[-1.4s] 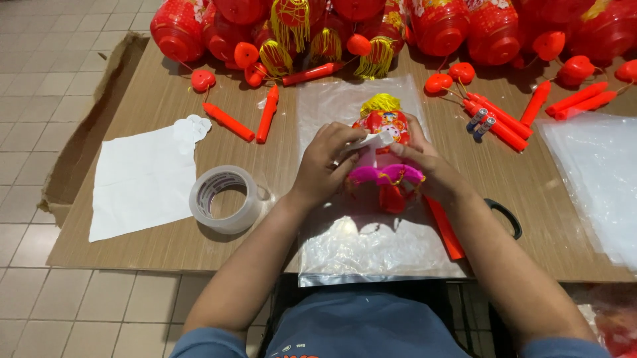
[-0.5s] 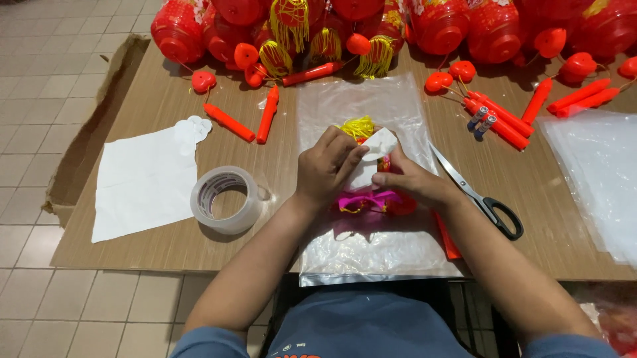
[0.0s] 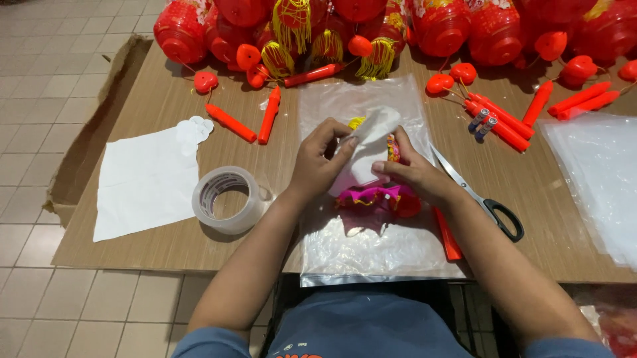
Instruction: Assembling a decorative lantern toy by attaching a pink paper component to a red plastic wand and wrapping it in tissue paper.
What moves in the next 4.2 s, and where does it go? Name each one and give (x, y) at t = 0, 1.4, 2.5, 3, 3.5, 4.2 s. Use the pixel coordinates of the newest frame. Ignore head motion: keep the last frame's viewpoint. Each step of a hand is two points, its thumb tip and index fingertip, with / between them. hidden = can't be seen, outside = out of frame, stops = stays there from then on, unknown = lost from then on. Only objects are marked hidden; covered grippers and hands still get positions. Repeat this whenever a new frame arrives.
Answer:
red toy lantern with pink roof, yellow tassels and attached wand: (378, 167) (393, 150) (382, 152) (385, 173) (379, 170) (383, 159)
folded white tissue: (367, 147) (382, 124) (371, 121) (383, 143) (382, 133) (377, 125)
left hand: (354, 140)/(352, 138) (375, 158)/(387, 134) (361, 146)/(374, 120) (380, 160)/(390, 141) (378, 159)/(388, 142) (370, 148)/(381, 123)
right hand: (374, 172)/(377, 126) (403, 106)/(379, 140) (395, 149)/(374, 137) (393, 144)/(366, 141) (386, 158)/(370, 135) (386, 161)/(373, 138)

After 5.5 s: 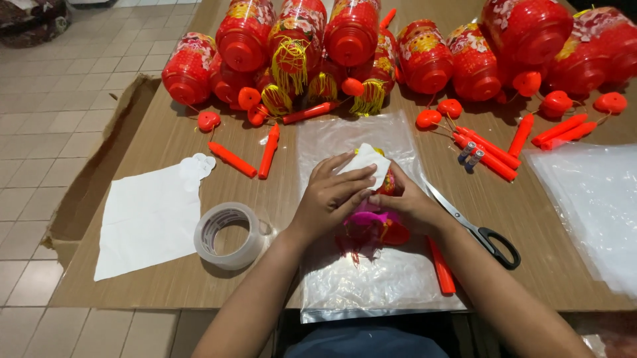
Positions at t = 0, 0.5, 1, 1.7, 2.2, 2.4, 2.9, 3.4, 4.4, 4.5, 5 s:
red toy lantern with pink roof, yellow tassels and attached wand: (380, 189) (375, 191) (373, 198) (373, 192) (379, 178) (378, 176) (372, 199) (374, 200) (374, 201) (373, 201) (377, 181)
folded white tissue: (368, 165) (357, 162) (360, 168) (359, 169) (359, 157) (355, 162) (358, 181) (358, 203) (362, 189) (360, 184) (359, 167)
left hand: (370, 193)/(374, 183) (359, 182)/(365, 168) (366, 189)/(371, 181) (362, 182)/(368, 172) (360, 184)/(365, 170) (359, 184)/(360, 175) (362, 185)/(364, 179) (365, 188)/(366, 184) (368, 196)/(371, 189) (363, 191)/(366, 185) (361, 188)/(364, 180)
right hand: (368, 203)/(369, 159) (370, 207)/(371, 160) (368, 214)/(366, 166) (367, 215)/(366, 164) (395, 176)/(376, 145) (392, 176)/(374, 156) (385, 198)/(380, 168) (371, 203)/(362, 174) (369, 224)/(375, 179) (366, 227)/(374, 179) (381, 196)/(382, 160)

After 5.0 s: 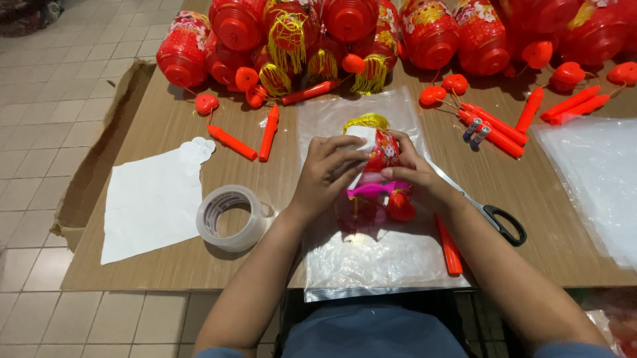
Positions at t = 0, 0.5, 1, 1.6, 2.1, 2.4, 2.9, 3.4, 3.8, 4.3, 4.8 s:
red toy lantern with pink roof, yellow tassels and attached wand: (379, 159) (381, 149) (376, 172) (378, 170) (393, 142) (382, 141) (383, 144) (378, 147) (380, 145) (375, 155) (373, 154)
folded white tissue: (360, 144) (355, 142) (362, 155) (367, 152) (343, 150) (345, 157) (348, 169) (342, 166) (338, 163) (357, 165) (358, 167)
left hand: (362, 166)/(366, 158) (359, 163)/(363, 149) (364, 170)/(372, 154) (372, 177)/(377, 161) (342, 153)/(346, 143) (367, 176)/(372, 157) (349, 155)/(348, 127) (368, 173)/(371, 150) (335, 149)/(338, 140) (356, 162)/(356, 153) (361, 164)/(357, 159)
right hand: (383, 174)/(384, 137) (391, 160)/(391, 128) (369, 192)/(375, 142) (372, 198)/(380, 137) (385, 165)/(409, 125) (379, 168)/(391, 114) (378, 171)/(397, 113) (375, 176)/(384, 123) (377, 166)/(392, 117) (368, 184)/(373, 129) (374, 189)/(370, 132)

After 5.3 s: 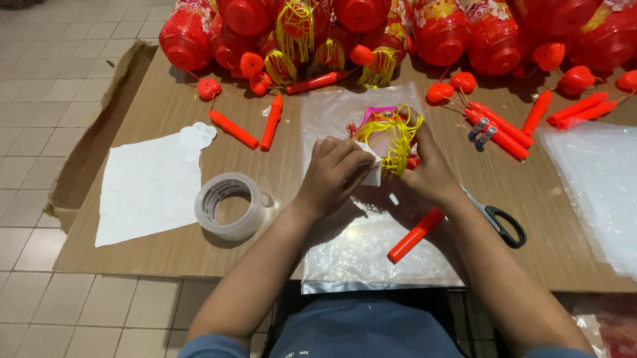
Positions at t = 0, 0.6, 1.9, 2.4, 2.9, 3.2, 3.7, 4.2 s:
red toy lantern with pink roof, yellow tassels and attached wand: (384, 139) (373, 144) (370, 144) (394, 128) (375, 177) (389, 156) (384, 150) (381, 175)
folded white tissue: (369, 165) (368, 180) (367, 178) (361, 160) (354, 166) (370, 161) (365, 153) (364, 157)
left hand: (373, 164)/(371, 161) (372, 161)/(369, 155) (371, 161)/(368, 156) (362, 153)/(357, 148) (357, 148)/(351, 145) (377, 165)/(369, 153) (367, 156)/(364, 149) (369, 157)/(370, 152)
right hand: (381, 168)/(401, 109) (370, 183)/(369, 133) (373, 185)/(371, 132) (382, 158)/(406, 120) (377, 174)/(371, 138) (401, 147)/(381, 133) (408, 144)/(375, 144) (385, 168)/(379, 139)

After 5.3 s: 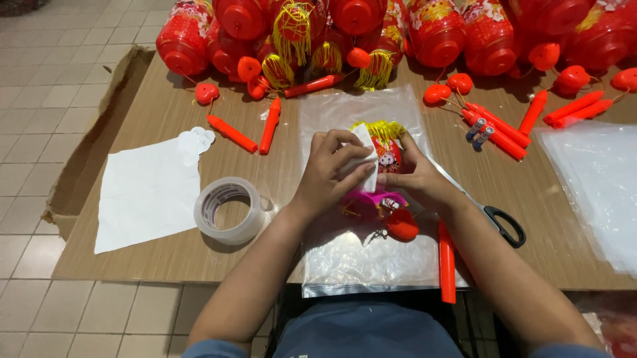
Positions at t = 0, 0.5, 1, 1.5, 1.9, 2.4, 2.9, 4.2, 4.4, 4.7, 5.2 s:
red toy lantern with pink roof, yellow tassels and attached wand: (384, 161) (379, 162) (381, 163) (379, 159) (383, 158) (378, 158) (374, 164) (380, 153) (378, 165) (370, 159) (381, 145)
folded white tissue: (365, 156) (358, 158) (362, 157) (358, 152) (362, 156) (354, 154) (354, 150) (362, 153) (360, 154) (346, 149) (356, 160)
left hand: (373, 166)/(370, 155) (367, 159)/(362, 147) (374, 167)/(367, 141) (367, 159)/(362, 138) (375, 170)/(366, 135) (363, 157)/(360, 140) (361, 155)/(363, 142) (366, 168)/(375, 156) (366, 165)/(372, 150) (344, 148)/(350, 135) (374, 168)/(370, 152)
right hand: (377, 184)/(380, 132) (376, 188)/(388, 137) (375, 189)/(382, 134) (375, 188)/(376, 139) (377, 183)/(393, 135) (376, 187)/(392, 133) (368, 193)/(385, 135) (380, 179)/(385, 133) (373, 194)/(376, 142) (374, 179)/(377, 137) (393, 131)/(375, 133)

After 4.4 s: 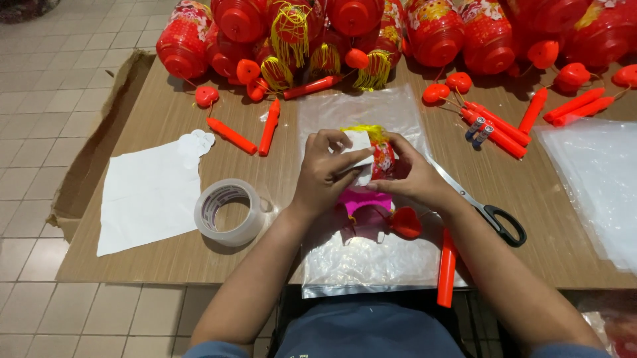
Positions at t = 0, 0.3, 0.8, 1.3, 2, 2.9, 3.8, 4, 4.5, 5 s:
red toy lantern with pink roof, yellow tassels and attached wand: (376, 165) (368, 160) (379, 146) (366, 132) (365, 156) (393, 125) (430, 109) (442, 107) (452, 98) (453, 100)
folded white tissue: (358, 155) (344, 150) (356, 161) (340, 158) (338, 144) (212, 89) (216, 156) stops
clear plastic bag: (369, 217) (369, 217) (369, 217) (369, 217) (369, 217) (369, 217) (370, 186) (372, 184) (360, 168) (449, 75)
left hand: (364, 165)/(369, 151) (342, 149)/(347, 136) (372, 169)/(368, 153) (356, 152)/(357, 151) (344, 143)/(345, 127) (226, 77)/(223, 95) (323, 136)/(306, 114) (329, 131)/(306, 105) (319, 59)/(317, 63) (396, 71)/(390, 82)
right hand: (372, 195)/(374, 143) (372, 180)/(375, 137) (390, 131)/(373, 133) (418, 148)/(390, 124) (374, 157)/(372, 155) (406, 132)/(408, 133) (435, 122)/(441, 118) (447, 121)/(452, 118) (462, 113)/(467, 112) (464, 114)/(469, 115)

